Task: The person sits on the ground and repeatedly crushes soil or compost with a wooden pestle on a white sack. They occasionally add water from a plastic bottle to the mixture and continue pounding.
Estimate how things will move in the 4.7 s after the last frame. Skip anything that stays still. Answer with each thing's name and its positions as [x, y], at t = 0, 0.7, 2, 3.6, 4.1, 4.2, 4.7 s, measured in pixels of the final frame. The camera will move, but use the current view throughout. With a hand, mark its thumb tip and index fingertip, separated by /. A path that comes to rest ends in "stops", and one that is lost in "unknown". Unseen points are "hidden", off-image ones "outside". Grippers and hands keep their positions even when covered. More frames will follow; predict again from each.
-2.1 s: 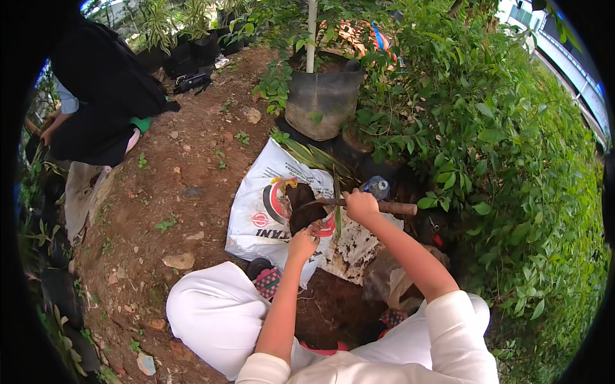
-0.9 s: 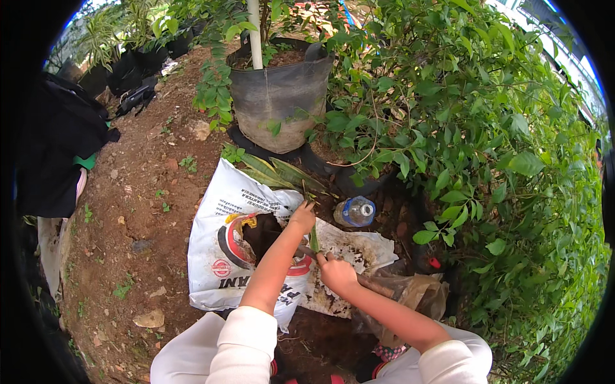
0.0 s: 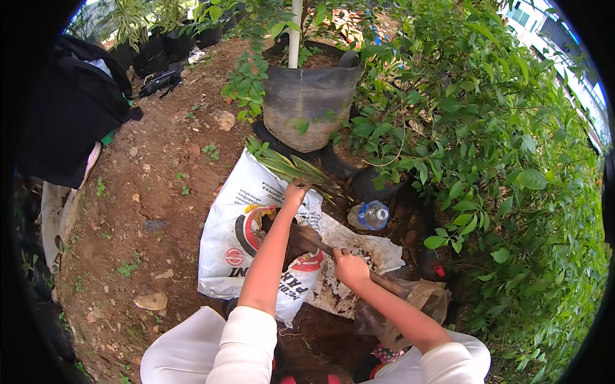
wooden-handled trowel: [341, 256] [321, 258] [322, 263] [327, 263] [334, 260] [332, 263] [342, 259]
left hand: [307, 182]/[305, 176] [288, 276]/[246, 245] [273, 259]/[269, 262] [272, 260]/[270, 262] [269, 258]/[266, 259] [270, 258]/[267, 259] [267, 254]/[271, 255]
right hand: [339, 262]/[339, 253] [313, 253]/[314, 249] [315, 262]/[316, 254] [317, 263]/[319, 251] [331, 263]/[334, 256] [327, 265]/[330, 257] [337, 258]/[339, 256]

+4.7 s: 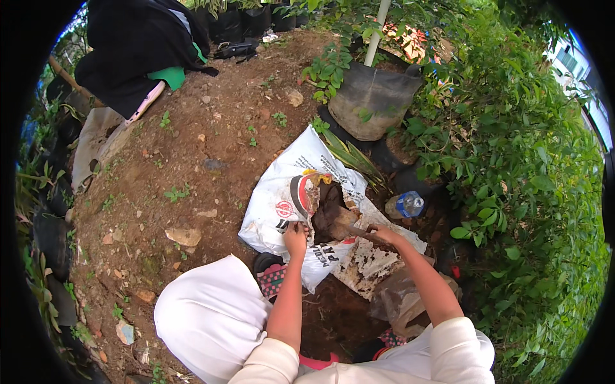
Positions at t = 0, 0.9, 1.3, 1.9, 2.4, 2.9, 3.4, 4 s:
wooden-handled trowel: [370, 237] [403, 240] [399, 216] [412, 236] [396, 235] [404, 234] [430, 225] [408, 224]
white printed sack of potting soil: [298, 202] [315, 207] [312, 202] stops
left hand: [300, 221]/[303, 223] [357, 250]/[354, 246] [346, 255]/[340, 229] [341, 257]/[341, 229] [335, 256]/[340, 228] [367, 262]/[371, 242] [365, 269]/[370, 253] [365, 268]/[371, 255]
right hand: [366, 234]/[367, 234] [404, 243]/[405, 233] [401, 204]/[407, 201] [412, 218]/[413, 229] [404, 214]/[406, 225] [410, 225]/[411, 235] [459, 207]/[458, 219] [413, 206]/[413, 215]

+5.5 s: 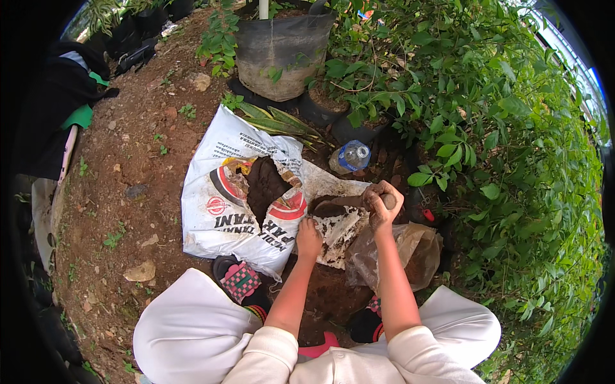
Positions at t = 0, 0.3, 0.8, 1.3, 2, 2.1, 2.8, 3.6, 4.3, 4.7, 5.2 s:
wooden-handled trowel: [356, 202] [368, 199] [376, 222] [394, 205] [354, 190] [358, 189] [359, 176] [347, 184] [360, 193] [353, 184] [350, 185]
left hand: [314, 231]/[313, 222] [313, 226]/[312, 212] [326, 232]/[330, 215] [318, 225]/[313, 209] [317, 239]/[315, 223] [320, 239]/[317, 223] [316, 242]/[311, 224] [321, 246]/[318, 228] [290, 229]/[279, 223] [286, 223]/[280, 221] [285, 225]/[280, 224]
right hand: [371, 194]/[380, 200] [413, 199]/[413, 184] [434, 210]/[429, 206] [461, 205]/[457, 203] [352, 162]/[356, 174] [356, 163]/[361, 173] [379, 148]/[378, 162] [357, 144]/[361, 154] [380, 163]/[381, 175] [362, 153]/[367, 164] [360, 157]/[363, 166]

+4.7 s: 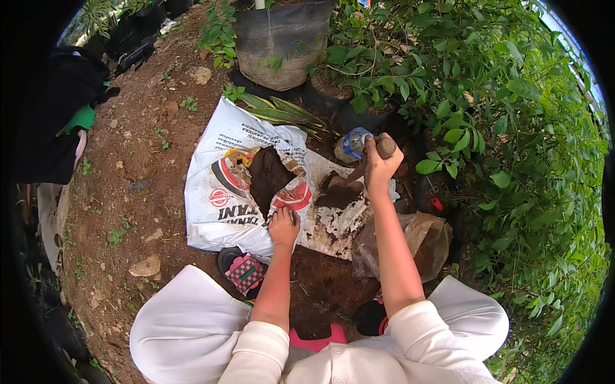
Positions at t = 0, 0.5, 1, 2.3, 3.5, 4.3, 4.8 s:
wooden-handled trowel: [359, 171] [356, 172] [362, 159] [355, 163] [375, 181] [353, 165] [365, 185]
left hand: [293, 213]/[287, 210] [292, 214]/[287, 213] [291, 215]/[286, 213] [291, 214]/[286, 211] [351, 193]/[343, 175] [356, 164]/[352, 161] [370, 179]/[365, 174]
right hand: [369, 139]/[375, 150] [366, 143]/[370, 153] [366, 129]/[373, 142] [351, 134]/[361, 145] [371, 164]/[379, 171] [345, 140]/[350, 147] [358, 167]/[366, 172]

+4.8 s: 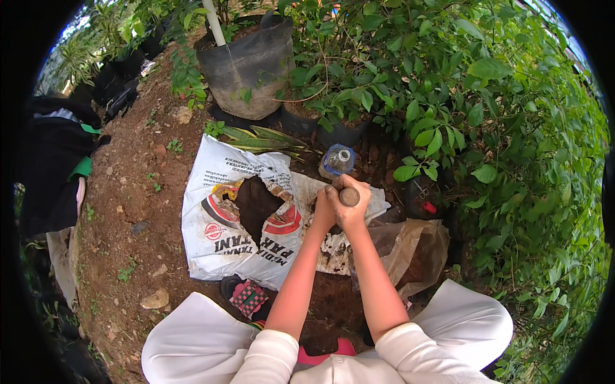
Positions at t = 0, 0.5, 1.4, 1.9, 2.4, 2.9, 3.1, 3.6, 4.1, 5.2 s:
wooden-handled trowel: [341, 204] [329, 211] [280, 228] [268, 226] [268, 222] [268, 223] [268, 223] [270, 224] [265, 225] [329, 217]
plastic water bottle with blue label: [336, 161] [336, 161] [334, 160] [354, 162] [362, 195] [377, 195] [377, 194] [377, 196] [356, 185] [315, 169]
left hand: [348, 195]/[343, 191] [337, 203]/[332, 198] [281, 213]/[281, 216] [262, 212]/[265, 217] [262, 210]/[266, 212] [263, 210]/[268, 213] [263, 210]/[268, 214] [265, 210]/[271, 214] [261, 212]/[268, 216] [340, 214]/[333, 201]
right hand: [328, 188]/[337, 192] [313, 200]/[323, 204] [327, 172]/[350, 150] [351, 181]/[363, 144] [368, 211]/[359, 180] [380, 206]/[360, 184] [378, 206]/[359, 187] [376, 205]/[357, 189] [357, 201]/[362, 170] [324, 220]/[320, 211]

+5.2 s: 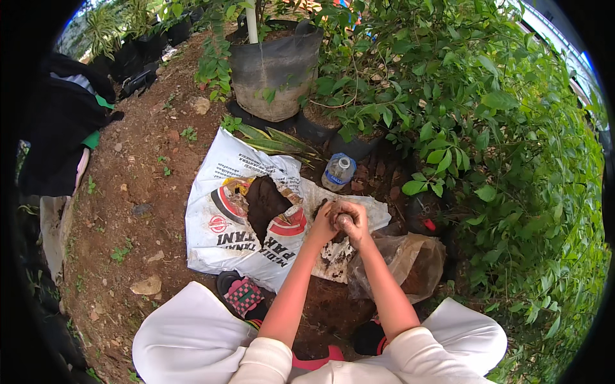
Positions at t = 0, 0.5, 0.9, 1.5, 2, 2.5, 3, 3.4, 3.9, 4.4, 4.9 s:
wooden-handled trowel: [339, 220] [349, 208] [349, 195] [342, 188] [353, 214] [345, 199] [354, 213] [347, 204] [344, 195] [353, 194] [343, 212]
left hand: [346, 221]/[341, 207] [296, 212]/[293, 205] [293, 234]/[289, 228] [300, 235]/[292, 218] [300, 234]/[293, 221] [297, 234]/[290, 223] [301, 233]/[293, 221] [303, 232]/[294, 219] [300, 233]/[292, 222] [297, 235]/[289, 223] [300, 232]/[294, 221]
right hand: [341, 219]/[335, 212] [383, 190]/[358, 203] [379, 173]/[354, 184] [360, 160]/[342, 174] [373, 209]/[352, 213] [379, 173]/[352, 188] [393, 196]/[365, 201] [381, 182]/[355, 187] [375, 166]/[356, 178] [393, 180]/[363, 187] [371, 181]/[350, 190]

